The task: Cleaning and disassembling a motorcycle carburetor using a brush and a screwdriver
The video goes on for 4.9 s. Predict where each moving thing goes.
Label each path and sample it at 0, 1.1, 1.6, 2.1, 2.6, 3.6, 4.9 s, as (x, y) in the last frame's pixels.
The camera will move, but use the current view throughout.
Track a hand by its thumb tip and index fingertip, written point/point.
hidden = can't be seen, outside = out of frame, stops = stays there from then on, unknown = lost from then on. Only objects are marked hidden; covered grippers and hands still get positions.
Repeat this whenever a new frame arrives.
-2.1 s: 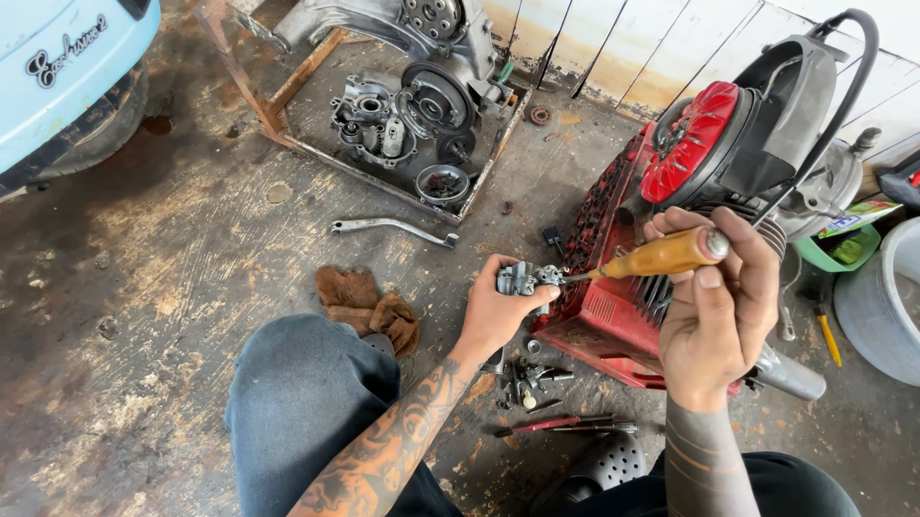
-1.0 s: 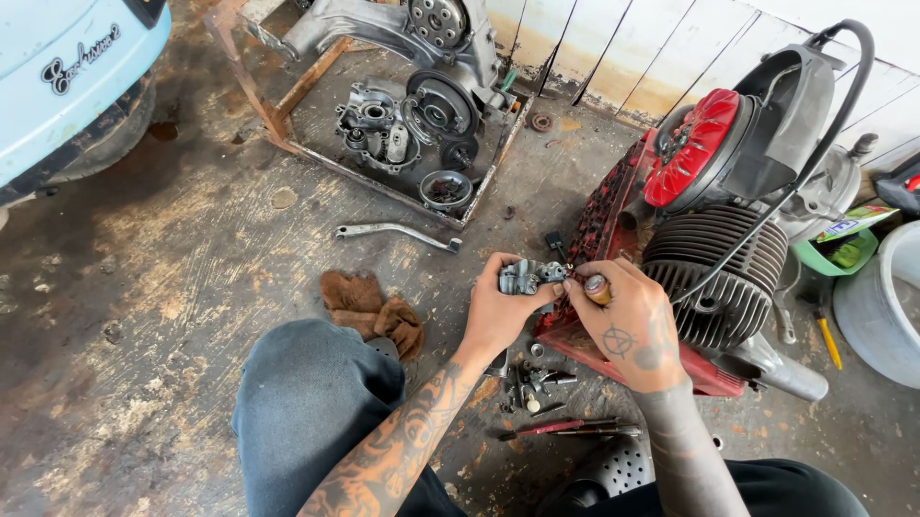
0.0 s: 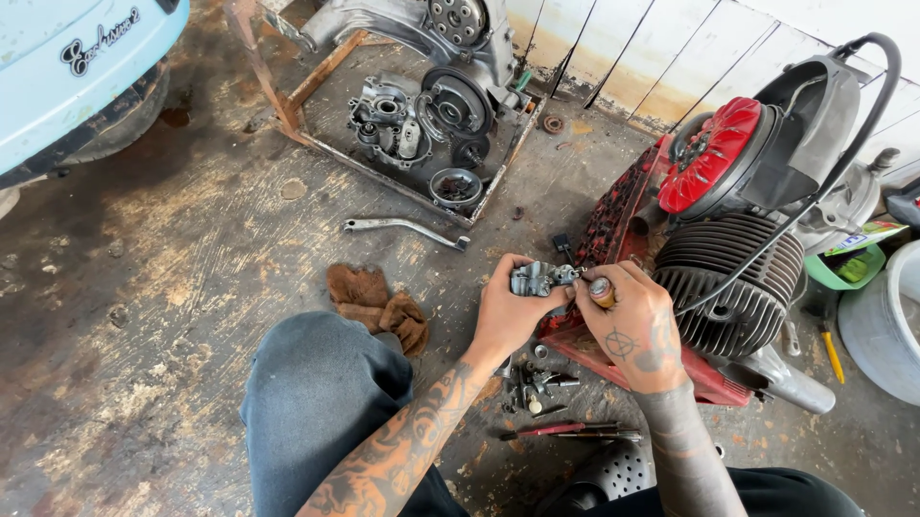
amber-handled screwdriver: (601, 292) (601, 291) (603, 290) (608, 290) (614, 286) (628, 285) (617, 293)
left hand: (572, 288)/(540, 272) (572, 286)/(540, 273) (570, 287)/(538, 272) (579, 288)/(545, 274) (585, 294)/(552, 277) (592, 301)/(561, 281) (554, 293)/(534, 268)
right hand: (585, 282)/(592, 279) (587, 281)/(590, 277) (585, 282)/(585, 277) (589, 280)/(588, 276) (594, 282)/(594, 276) (602, 287)/(602, 277) (602, 315)/(599, 305)

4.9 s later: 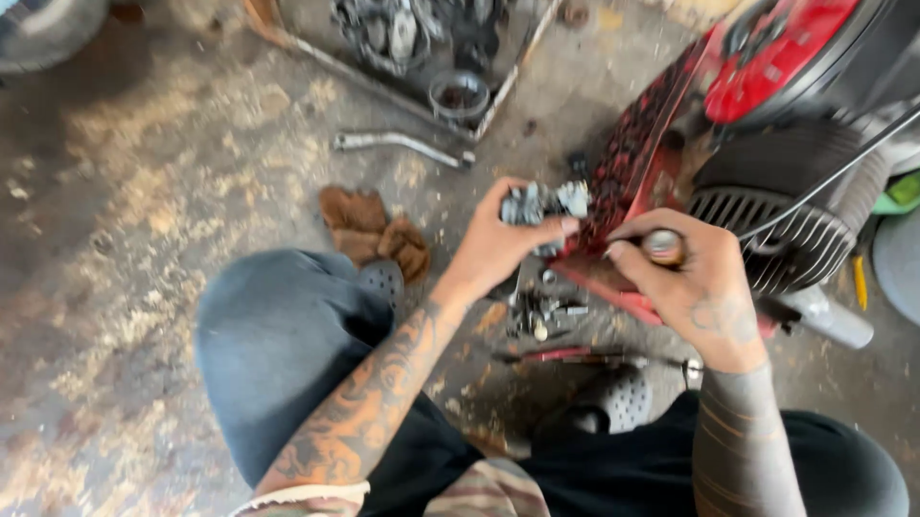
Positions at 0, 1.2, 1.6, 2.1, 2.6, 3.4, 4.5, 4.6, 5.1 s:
grey metal carburetor body: (535, 205) (452, 225) (461, 234) (472, 240) (504, 255) (599, 281) (549, 289) (546, 288) (545, 296)
amber-handled screwdriver: (663, 248) hidden (630, 343) (608, 336) stops
throttle slide with rod and cover: (572, 198) (485, 210) (493, 218) (506, 229) (545, 239) (663, 270) (629, 309) (624, 308) (631, 317)
metal coil spring: hidden (476, 220) (486, 230) (509, 243) (537, 260) (636, 286) (601, 315) (599, 314) (603, 321)
left hand: (566, 230)/(542, 201) (492, 231)/(463, 213) (499, 241)/(472, 222) (512, 259)/(488, 230) (551, 289)/(528, 243) (635, 315)/(610, 276) (555, 296)/(550, 285) (556, 297)/(551, 284) (566, 308)/(543, 289)
right hand: (624, 257)/(620, 245) (539, 314)/(547, 325) (580, 366)/(588, 357) (549, 332)/(548, 314) (596, 258)/(595, 210) (669, 300)/(672, 255) (647, 322)/(636, 303) (642, 323)/(635, 307) (649, 331)/(644, 326)

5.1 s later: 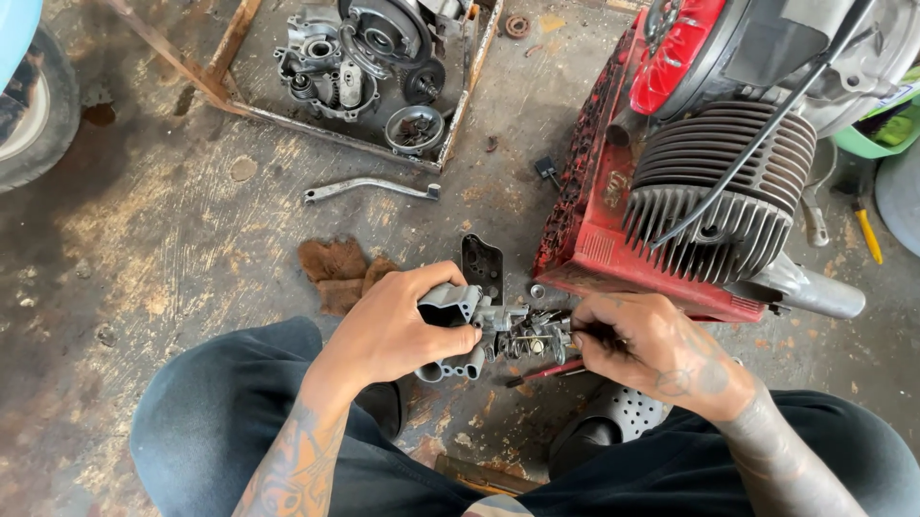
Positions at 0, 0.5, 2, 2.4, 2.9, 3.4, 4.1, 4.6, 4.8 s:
grey metal carburetor body: (460, 329) (469, 346) (461, 320) (466, 329) (482, 336) (478, 332) (447, 286) (401, 287) (364, 286)
throttle slide with rod and cover: (563, 330) (577, 348) (579, 301) (583, 307) (595, 320) (609, 335) (527, 239) (460, 200) (411, 194)
metal coil spring: (529, 342) (545, 358) (541, 324) (557, 323) (561, 329) (566, 336) (566, 352) hidden hidden
left hand: (481, 337)/(460, 321) (470, 357)/(469, 331) (465, 320)/(465, 297) (472, 321)/(485, 301) (486, 334)/(485, 324) (484, 329)/(483, 323) (446, 278)/(452, 271) (392, 255)/(395, 266) (356, 254)/(361, 265)
right hand: (582, 342)/(578, 338) (609, 354)/(595, 339) (603, 338)/(559, 290) (595, 357)/(603, 233) (549, 363)/(533, 325) (559, 362)/(546, 328) (544, 363)/(549, 328) (539, 317)/(538, 309) (554, 316)/(556, 311)

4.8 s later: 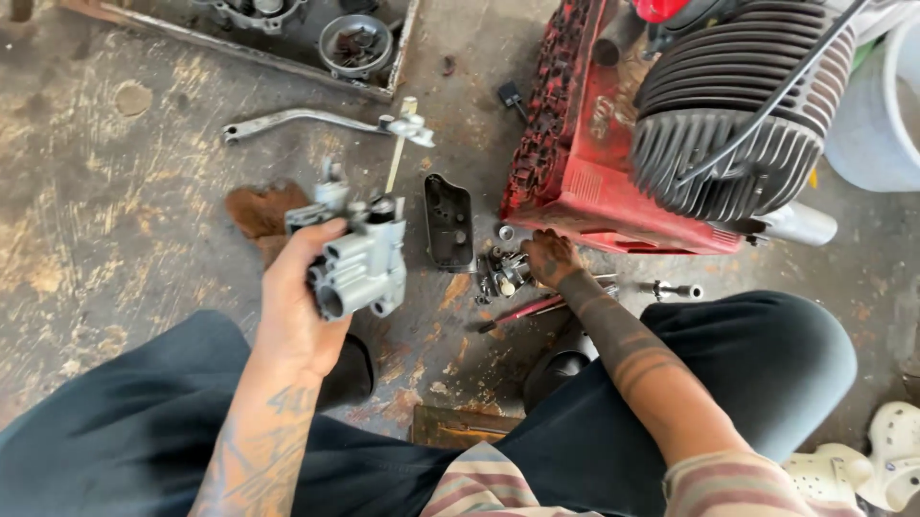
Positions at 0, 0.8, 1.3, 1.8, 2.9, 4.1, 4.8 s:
grey metal carburetor body: (355, 253) (421, 236) (513, 250) (573, 276) (531, 244) (312, 246) (290, 252)
throttle slide with rod and cover: (408, 131) (505, 132) (634, 181) (691, 236) outside (520, 294) hidden
left hand: (341, 213)/(347, 226) (428, 221)/(415, 206) (536, 228)/(526, 209) (602, 280)/(578, 256) (537, 273)/(526, 237) (321, 241)/(298, 218) (310, 253)/(276, 234)
right hand: (528, 258)/(529, 253) (522, 261)/(538, 248) (554, 274)/(540, 236) (682, 241)/(656, 205) (864, 237)/(877, 219) (513, 310)/(516, 293) (515, 268)/(506, 255)

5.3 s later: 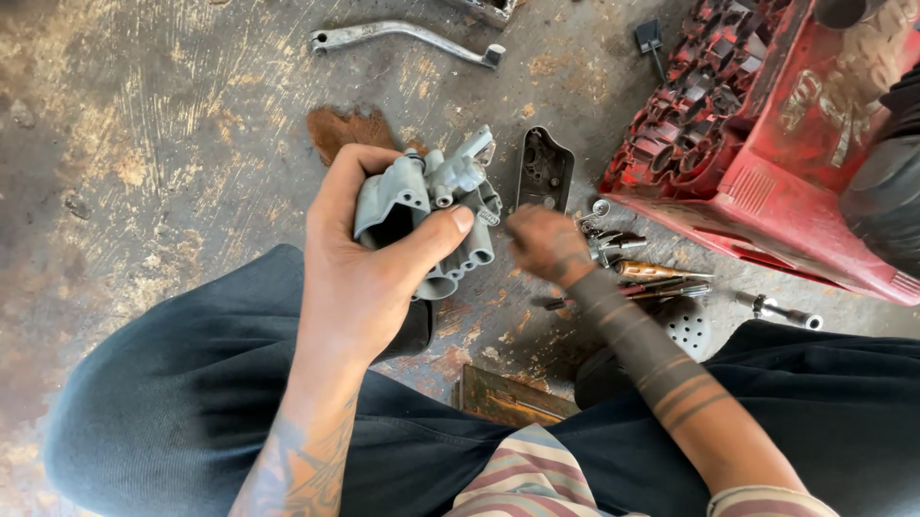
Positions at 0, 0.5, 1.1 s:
grey metal carburetor body: (430, 213) (446, 196) (497, 189)
left hand: (460, 224)/(419, 186) (477, 207)/(436, 167) (512, 176)/(491, 158)
right hand: (520, 234)/(520, 233) (473, 275)/(464, 253) (530, 290)/(530, 292)

